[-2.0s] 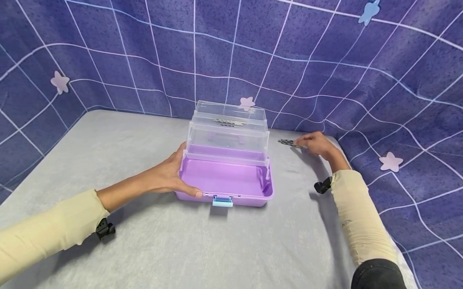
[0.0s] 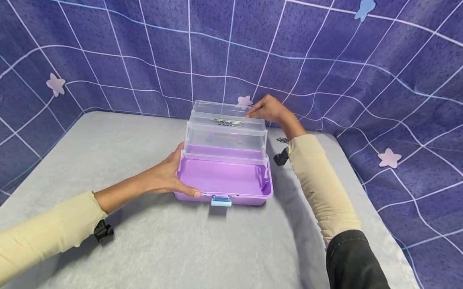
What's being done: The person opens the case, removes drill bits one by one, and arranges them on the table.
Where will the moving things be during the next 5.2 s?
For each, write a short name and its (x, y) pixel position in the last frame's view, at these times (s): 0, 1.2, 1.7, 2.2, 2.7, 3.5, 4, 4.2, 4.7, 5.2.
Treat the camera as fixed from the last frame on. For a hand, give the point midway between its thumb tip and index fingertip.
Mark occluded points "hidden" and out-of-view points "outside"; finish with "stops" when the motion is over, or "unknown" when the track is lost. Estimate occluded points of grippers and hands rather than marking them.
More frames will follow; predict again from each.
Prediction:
thin silver drill bit: hidden (247, 113) (254, 116) (270, 120) (286, 131) (287, 147) (287, 145) stops
right hand: (242, 116) (255, 116) (266, 118) (281, 123) (296, 134) (295, 149) (294, 146) (295, 145) (294, 141) (282, 131)

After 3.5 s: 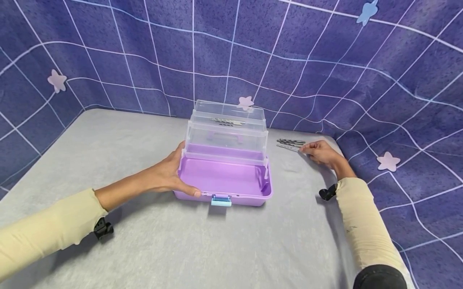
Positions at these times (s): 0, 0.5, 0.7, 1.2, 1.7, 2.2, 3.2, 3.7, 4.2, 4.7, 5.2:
right hand: (296, 151) (294, 147) (295, 146) (295, 142) (282, 132) (268, 120) (243, 115) (238, 118) (238, 122) stops

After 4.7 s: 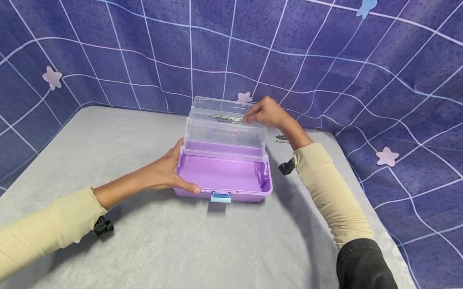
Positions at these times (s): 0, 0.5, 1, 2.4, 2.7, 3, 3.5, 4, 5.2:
thin silver drill bit: (233, 120) (233, 120) (237, 115) (277, 120) (285, 125) (291, 135) (286, 147) stops
right hand: (241, 120) (240, 121) (245, 118) (287, 124) (298, 129) (302, 138) (295, 147) (295, 147) (290, 137)

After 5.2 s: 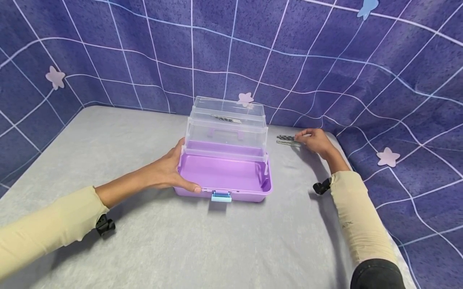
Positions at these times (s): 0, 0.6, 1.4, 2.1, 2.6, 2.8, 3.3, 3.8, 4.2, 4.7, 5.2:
long thin silver drill bit: hidden hidden hidden hidden (224, 118) (224, 118) (224, 120) (229, 115) (240, 115) (249, 115) (259, 116)
right hand: (291, 137) (280, 127) (254, 117) (237, 119) (234, 119) (233, 119) (232, 120) (237, 116) (248, 114) (259, 117) (269, 118)

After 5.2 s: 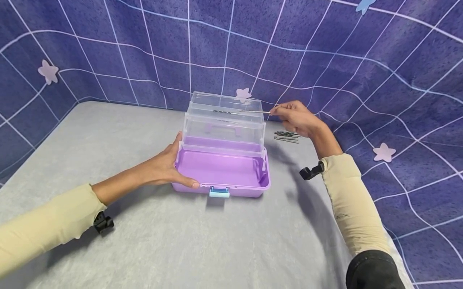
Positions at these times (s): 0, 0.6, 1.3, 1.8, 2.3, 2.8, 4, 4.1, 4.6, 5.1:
long thin silver drill bit: (257, 112) (275, 115) (289, 130) (284, 144) stops
right hand: (267, 114) (285, 118) (299, 133) (292, 144) (291, 144) (292, 141) (272, 116) (269, 114) (251, 108) (235, 113)

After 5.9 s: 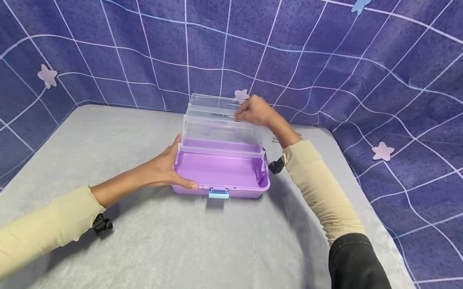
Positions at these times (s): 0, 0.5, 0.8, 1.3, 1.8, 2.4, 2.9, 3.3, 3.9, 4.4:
black and silver twist drill bit: (225, 114) (227, 113) (232, 109) (244, 113) (257, 118) (277, 127) (285, 137) (285, 144) stops
right hand: (231, 117) (232, 115) (238, 114) (252, 117) (266, 121) (282, 130) (290, 141) (290, 147) (290, 145) (287, 141)

